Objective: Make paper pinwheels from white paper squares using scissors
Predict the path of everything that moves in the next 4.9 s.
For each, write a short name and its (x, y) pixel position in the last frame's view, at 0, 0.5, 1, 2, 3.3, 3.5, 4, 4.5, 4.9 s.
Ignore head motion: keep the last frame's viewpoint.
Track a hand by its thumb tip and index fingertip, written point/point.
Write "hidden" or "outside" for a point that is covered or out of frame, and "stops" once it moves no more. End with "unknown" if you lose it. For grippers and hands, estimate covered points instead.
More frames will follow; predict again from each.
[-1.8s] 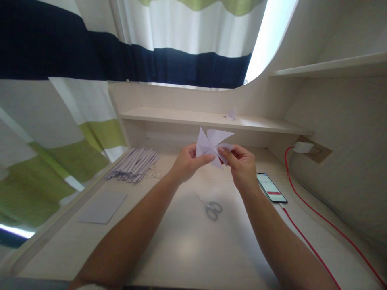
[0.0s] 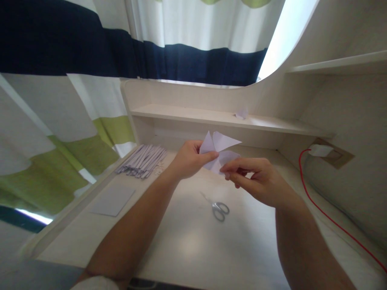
left hand: (221, 155)/(217, 156) (222, 154)/(217, 156) (221, 151)/(217, 154) (220, 153)/(217, 152) (221, 150)/(216, 152) (220, 150)/(216, 151) (218, 148)/(215, 150) stops
right hand: (227, 174)/(221, 174) (225, 172)/(222, 175) (225, 172)/(223, 172) (228, 170)/(228, 172) (228, 169)/(227, 170) (229, 167)/(226, 170) (230, 166)/(229, 166) (230, 167)/(231, 165) (231, 167)/(233, 164)

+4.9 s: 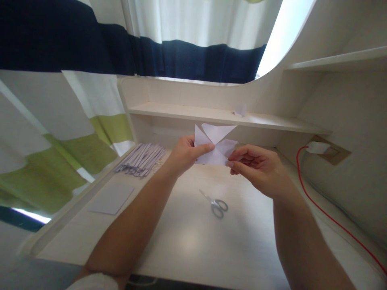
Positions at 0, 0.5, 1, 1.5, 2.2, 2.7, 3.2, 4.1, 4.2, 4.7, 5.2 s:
right hand: (229, 164)/(231, 161) (230, 164)/(230, 161) (228, 167)/(229, 168) (228, 166)/(229, 167) (227, 166)/(232, 164) (227, 167)/(230, 164) (228, 166)/(232, 163) (228, 168)/(230, 170) (228, 168)/(230, 171) (228, 168)/(229, 169) (226, 169)/(232, 163)

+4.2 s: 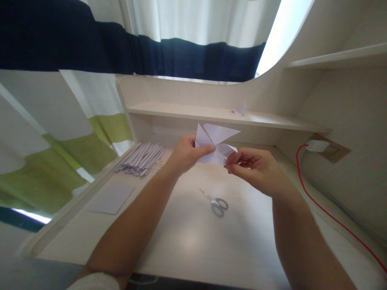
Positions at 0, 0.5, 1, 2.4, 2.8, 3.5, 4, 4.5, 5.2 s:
white paper pinwheel: (216, 145) (216, 145) (216, 145) (211, 143) (207, 140) (206, 142) (214, 149) (216, 151) (216, 151)
black-handled scissors: (215, 203) (215, 203) (215, 203) (214, 203) (220, 194) (226, 189) (230, 191) stops
left hand: (219, 149)/(214, 145) (219, 148)/(214, 146) (218, 149)/(215, 146) (210, 147)/(209, 146) (206, 143)/(205, 142) (202, 145)/(201, 148) (210, 151)/(209, 154) stops
right hand: (227, 167)/(229, 170) (227, 167)/(229, 168) (225, 168)/(232, 162) (221, 212)/(223, 209) (221, 199)/(226, 207) (219, 201)/(225, 196) (222, 202)/(230, 201) stops

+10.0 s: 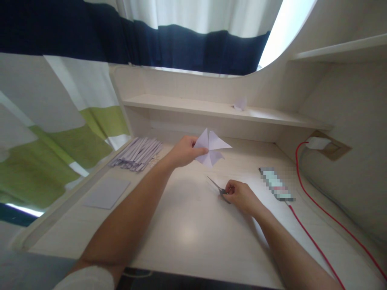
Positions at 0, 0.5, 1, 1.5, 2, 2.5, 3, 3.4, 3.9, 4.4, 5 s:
white paper pinwheel: (210, 147) (211, 148) (212, 148) (212, 148) (223, 165) stops
left hand: (208, 151)/(207, 153) (209, 152)/(209, 152) (209, 151)/(209, 152) (209, 152)/(209, 153) (219, 168)/(220, 171) stops
right hand: (223, 195)/(227, 194) (224, 196)/(227, 195) (224, 197)/(227, 197) (224, 196)/(225, 198) (232, 175)/(235, 174) (234, 173)/(235, 175) (235, 173)/(237, 173) (233, 174)/(235, 176) (237, 180)/(234, 179) (233, 176)/(233, 176) (234, 175)/(235, 175)

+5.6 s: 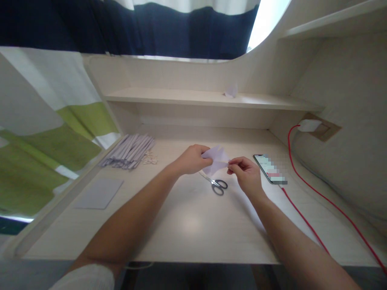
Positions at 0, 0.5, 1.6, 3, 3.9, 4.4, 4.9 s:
white paper pinwheel: (215, 160) (215, 158) (217, 153) (212, 147) (212, 144) (217, 150) (223, 158)
left hand: (210, 161)/(212, 162) (210, 160)/(212, 162) (212, 158)/(213, 160) (209, 147)/(209, 150) (209, 141)/(209, 147) (214, 149)/(213, 154) (223, 161)/(223, 162)
right hand: (229, 165)/(229, 164) (230, 162)/(233, 161) (218, 173)/(219, 171) (222, 175)/(221, 175) (219, 174)/(220, 176) (233, 161)/(236, 159) (232, 164)/(235, 162)

